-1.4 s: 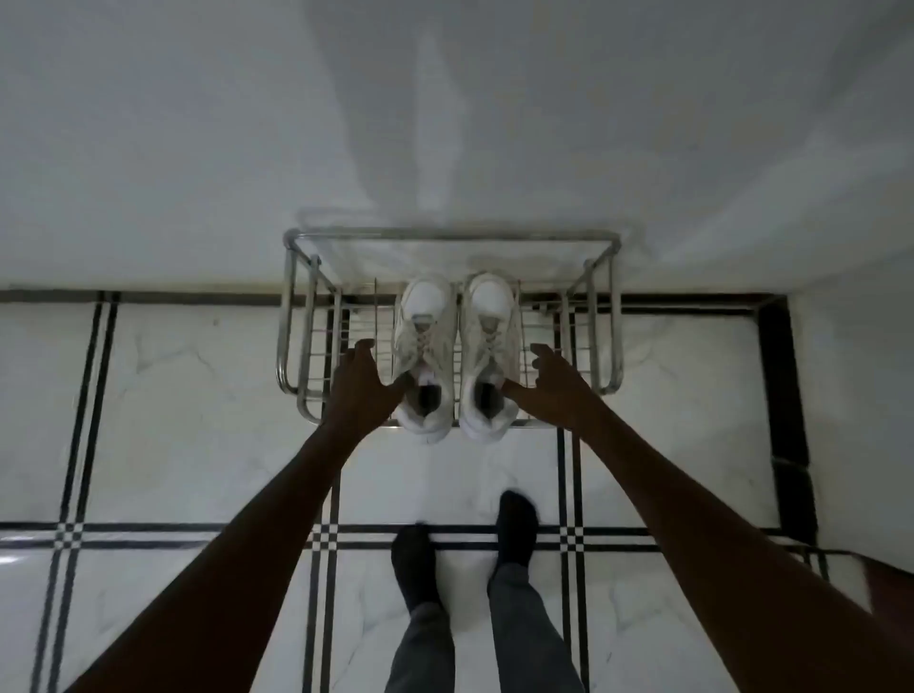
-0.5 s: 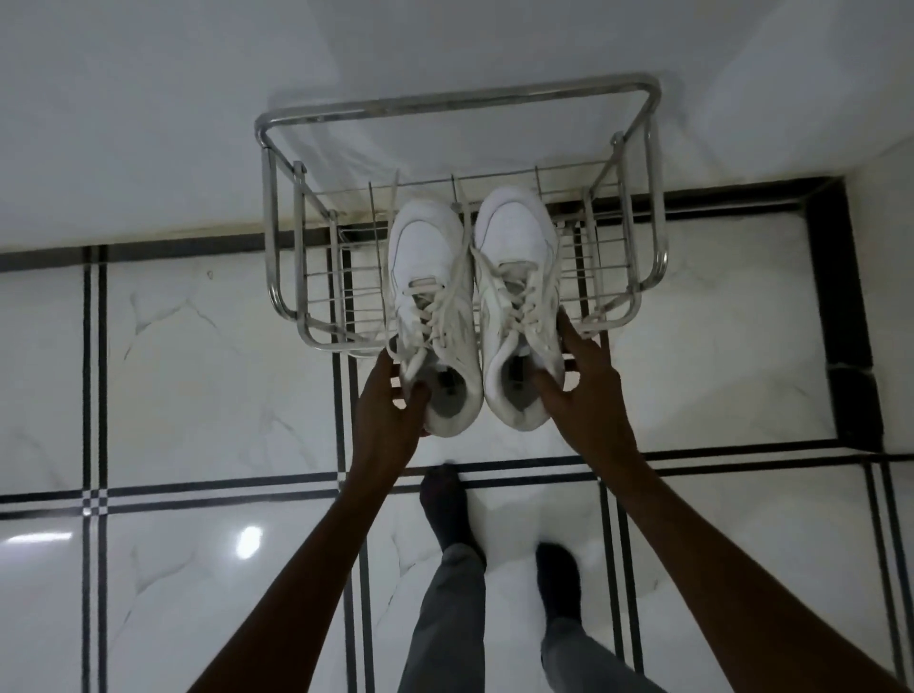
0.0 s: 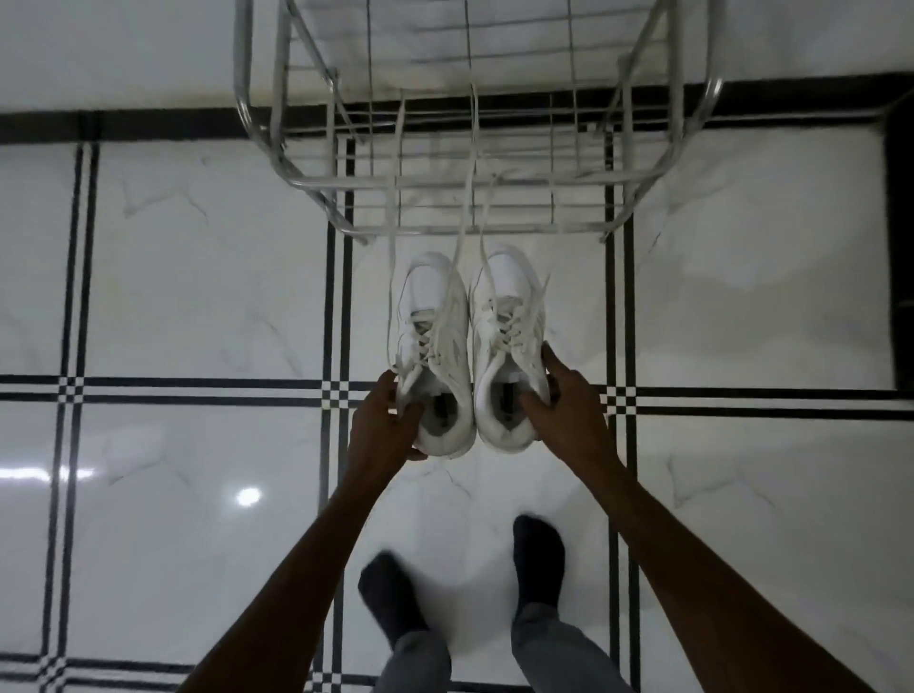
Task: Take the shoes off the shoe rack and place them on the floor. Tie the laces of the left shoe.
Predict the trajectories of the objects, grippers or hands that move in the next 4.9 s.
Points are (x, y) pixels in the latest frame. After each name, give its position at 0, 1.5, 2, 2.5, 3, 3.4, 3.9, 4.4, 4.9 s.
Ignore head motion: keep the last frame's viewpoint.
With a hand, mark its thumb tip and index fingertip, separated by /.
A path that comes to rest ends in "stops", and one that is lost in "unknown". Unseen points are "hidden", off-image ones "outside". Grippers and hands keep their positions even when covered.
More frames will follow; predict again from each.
white sneaker: (434, 354) (443, 421) (435, 418) (430, 422) (428, 422) (424, 438) (424, 441) (426, 431) (435, 414)
white sneaker: (508, 349) (501, 400) stops
left hand: (418, 401)/(412, 373) (421, 410)/(418, 417) (411, 400)/(408, 407) (424, 410)/(421, 405) (414, 405)/(408, 406) (406, 397)/(414, 396) (408, 396)/(427, 403) (412, 393)/(410, 370) (343, 402)/(338, 401)
right hand: (525, 389)/(540, 339) (452, 405)/(449, 407) (455, 398)/(458, 394) (431, 403)/(437, 401) (442, 400)/(445, 404) (427, 395)/(422, 395) (413, 417)/(425, 420) (429, 404)/(434, 399) (467, 384)/(491, 382)

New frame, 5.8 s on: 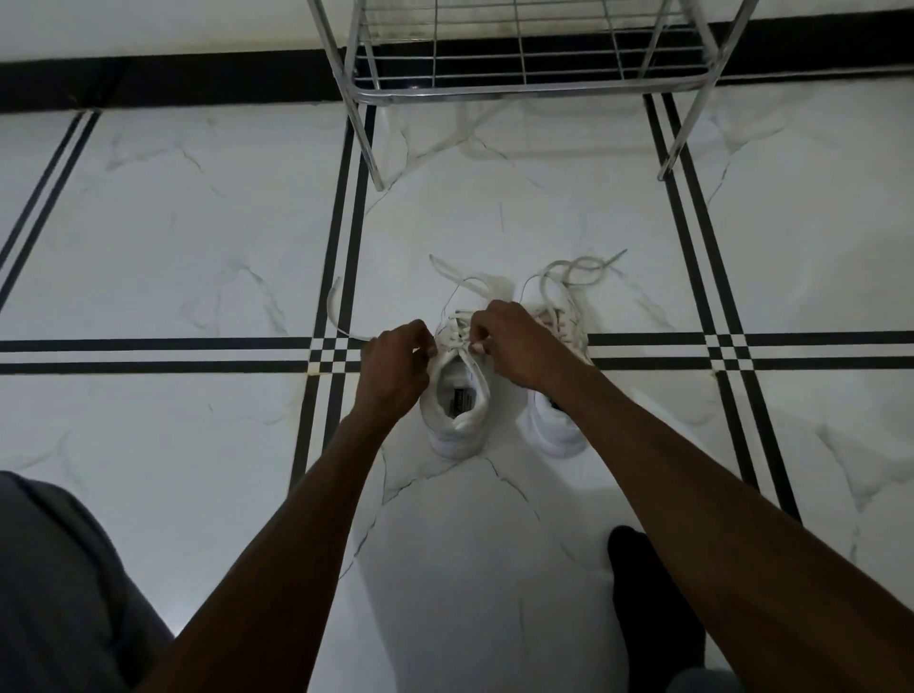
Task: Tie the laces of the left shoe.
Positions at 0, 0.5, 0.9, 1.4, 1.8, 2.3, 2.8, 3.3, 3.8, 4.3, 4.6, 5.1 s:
left hand: (421, 360)/(431, 352) (413, 362)/(412, 358) (413, 363)/(411, 361) (413, 349)/(410, 354) (411, 359)/(420, 344) (407, 369)/(418, 354) (397, 370)/(406, 361) (415, 348)/(414, 361) (435, 277)/(447, 297) (435, 305)/(453, 284) (444, 311)/(443, 270) (437, 316)/(428, 291)
right hand: (490, 349)/(482, 349) (493, 342)/(483, 334) (479, 340)/(477, 346) (475, 336)/(481, 338) (476, 335)/(479, 338) (490, 343)/(480, 348) (483, 346)/(480, 346) (490, 342)/(492, 352) (469, 285)/(454, 287) (454, 302)/(451, 302) (438, 291)/(448, 302) (465, 321)/(461, 316)

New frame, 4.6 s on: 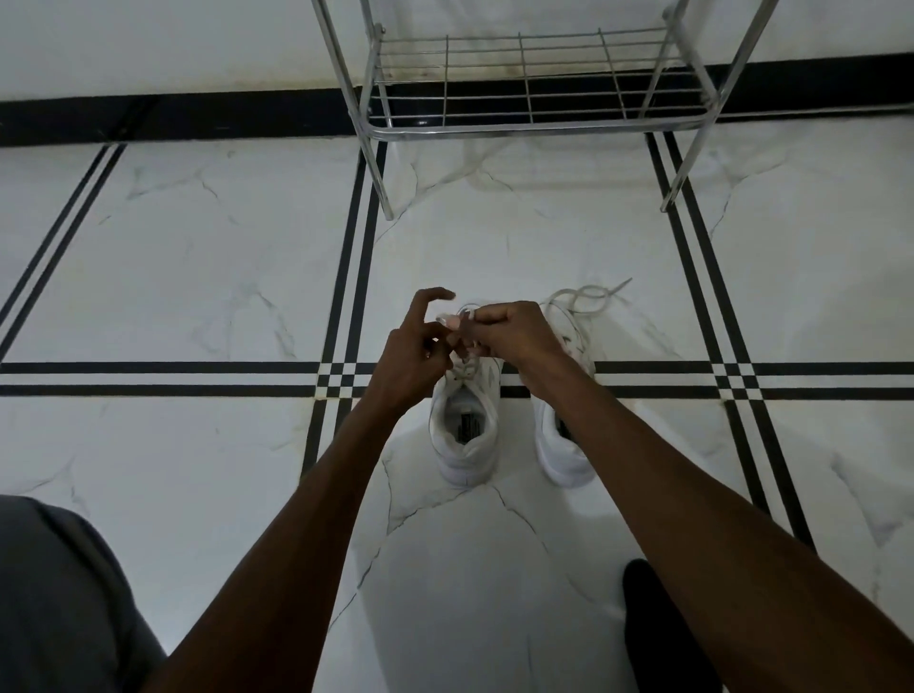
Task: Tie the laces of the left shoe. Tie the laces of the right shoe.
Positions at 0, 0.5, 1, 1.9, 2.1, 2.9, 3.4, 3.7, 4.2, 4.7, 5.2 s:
white sneaker: (466, 393) (466, 393) (465, 394) (469, 391) (468, 391) (472, 393) (463, 392) (406, 383) stops
white sneaker: (564, 393) (564, 393) (564, 393) (564, 393) (564, 393) (564, 393) (564, 393) (564, 393) (564, 393) (568, 394) (537, 388)
left hand: (452, 338)/(451, 299) (444, 344)/(437, 318) (449, 339)/(455, 337) (391, 383)/(394, 390) (393, 381)/(395, 387) (402, 395)/(425, 386) (425, 372)/(434, 380) (359, 356)/(383, 363) (450, 314)/(456, 326) (570, 389)/(548, 361) (534, 369)/(527, 365)
right hand: (446, 319)/(456, 330) (472, 348)/(469, 343) (465, 334)/(477, 331) (544, 368)/(549, 360) (549, 364)/(547, 355) (516, 376)/(518, 386) (480, 376)/(492, 377) (438, 370)/(436, 376) (509, 335)/(510, 335) (569, 395)/(582, 373) (542, 360)/(550, 359)

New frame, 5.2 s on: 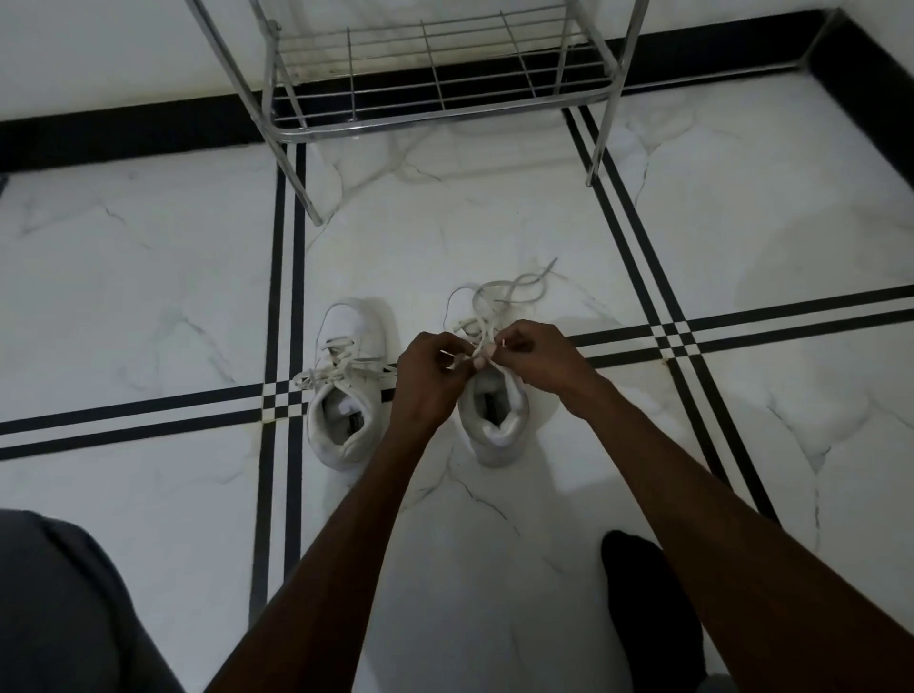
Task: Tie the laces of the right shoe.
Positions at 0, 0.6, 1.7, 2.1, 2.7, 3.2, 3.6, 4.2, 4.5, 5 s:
left hand: (480, 357)/(473, 355) (447, 352)/(449, 351) (457, 297)/(464, 310) (450, 315)/(466, 331) (458, 317)/(465, 322) (403, 323)/(399, 325) (329, 358)/(332, 366) (447, 360)/(460, 337) (441, 362)/(456, 356) (424, 382)/(426, 372)
right hand: (486, 348)/(496, 345) (516, 355)/(505, 354) (443, 341)/(459, 364) (487, 342)/(494, 340) (477, 331)/(479, 329) (484, 330)/(494, 326) (525, 339)/(538, 356) (507, 358)/(498, 344) (510, 359)/(502, 361) (526, 370)/(514, 361)

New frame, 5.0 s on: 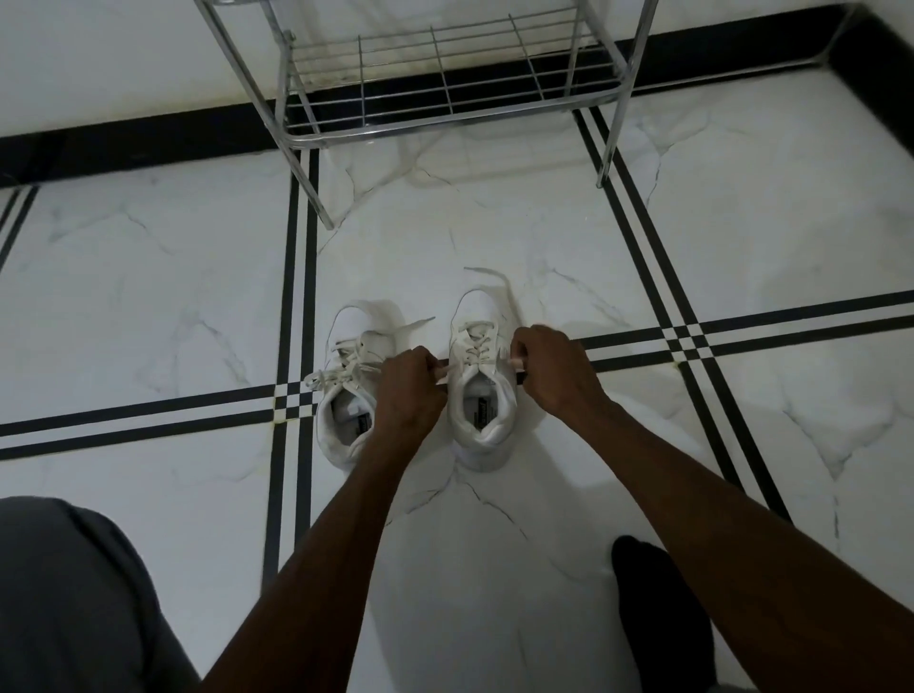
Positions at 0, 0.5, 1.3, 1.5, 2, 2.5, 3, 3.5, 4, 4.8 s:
left hand: (431, 384)/(433, 374) (450, 368)/(449, 374) (435, 380)/(431, 379) (438, 375)/(432, 378) (424, 329)/(456, 345) (457, 319)/(470, 315) (464, 331)/(464, 313) (454, 344)/(436, 313) (462, 336)/(451, 310) (451, 344)/(450, 347)
right hand: (533, 372)/(521, 363) (511, 357)/(499, 356) (512, 362)/(505, 365) (515, 363)/(511, 371) (510, 307)/(501, 326) (482, 332)/(471, 311) (472, 326)/(467, 328) (468, 332)/(467, 326) (471, 333)/(479, 332) (497, 338)/(518, 338)

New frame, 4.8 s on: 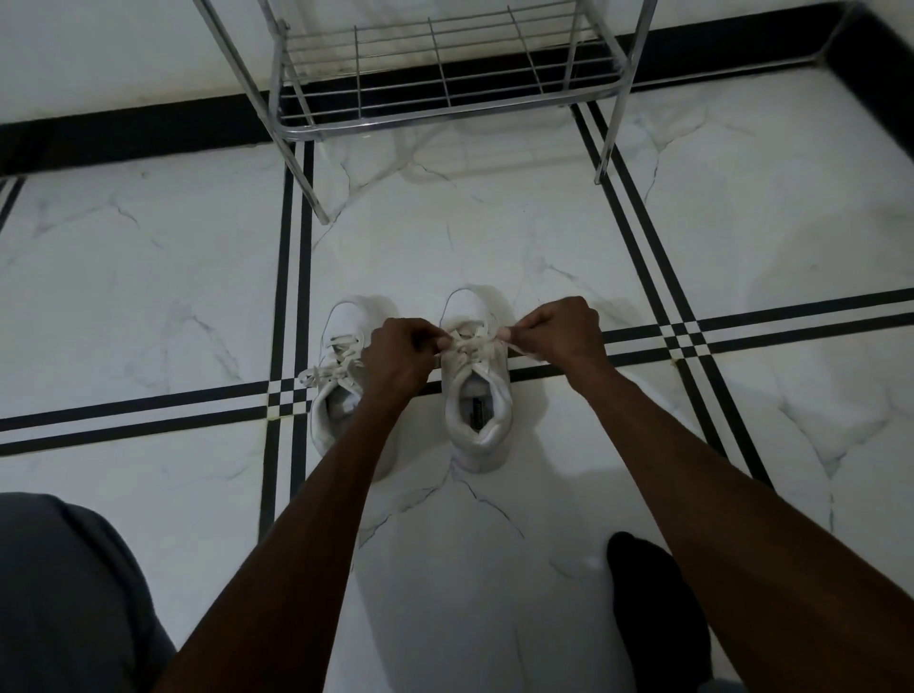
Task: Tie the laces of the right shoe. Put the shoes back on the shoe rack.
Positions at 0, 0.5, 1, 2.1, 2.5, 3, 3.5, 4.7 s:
white sneaker: (348, 386) (348, 386) (348, 386) (348, 386) (348, 386) (348, 386) (360, 386) (387, 136)
white sneaker: (476, 379) (475, 376) (475, 377) (473, 374) (472, 375) (474, 374) (450, 366) (504, 174)
left hand: (448, 341)/(447, 343) (416, 374)/(423, 366) (418, 360)/(422, 357) (437, 365)/(444, 360) (435, 383)/(433, 377) (358, 335)/(351, 327) (368, 404)/(353, 378) (349, 223)/(349, 190)
right hand: (495, 334)/(516, 334) (528, 350)/(562, 371) (540, 355)/(548, 351) (505, 359)/(503, 362) (539, 364)/(524, 364) (477, 396)/(489, 361) (452, 385)/(471, 347) (533, 193)/(547, 142)

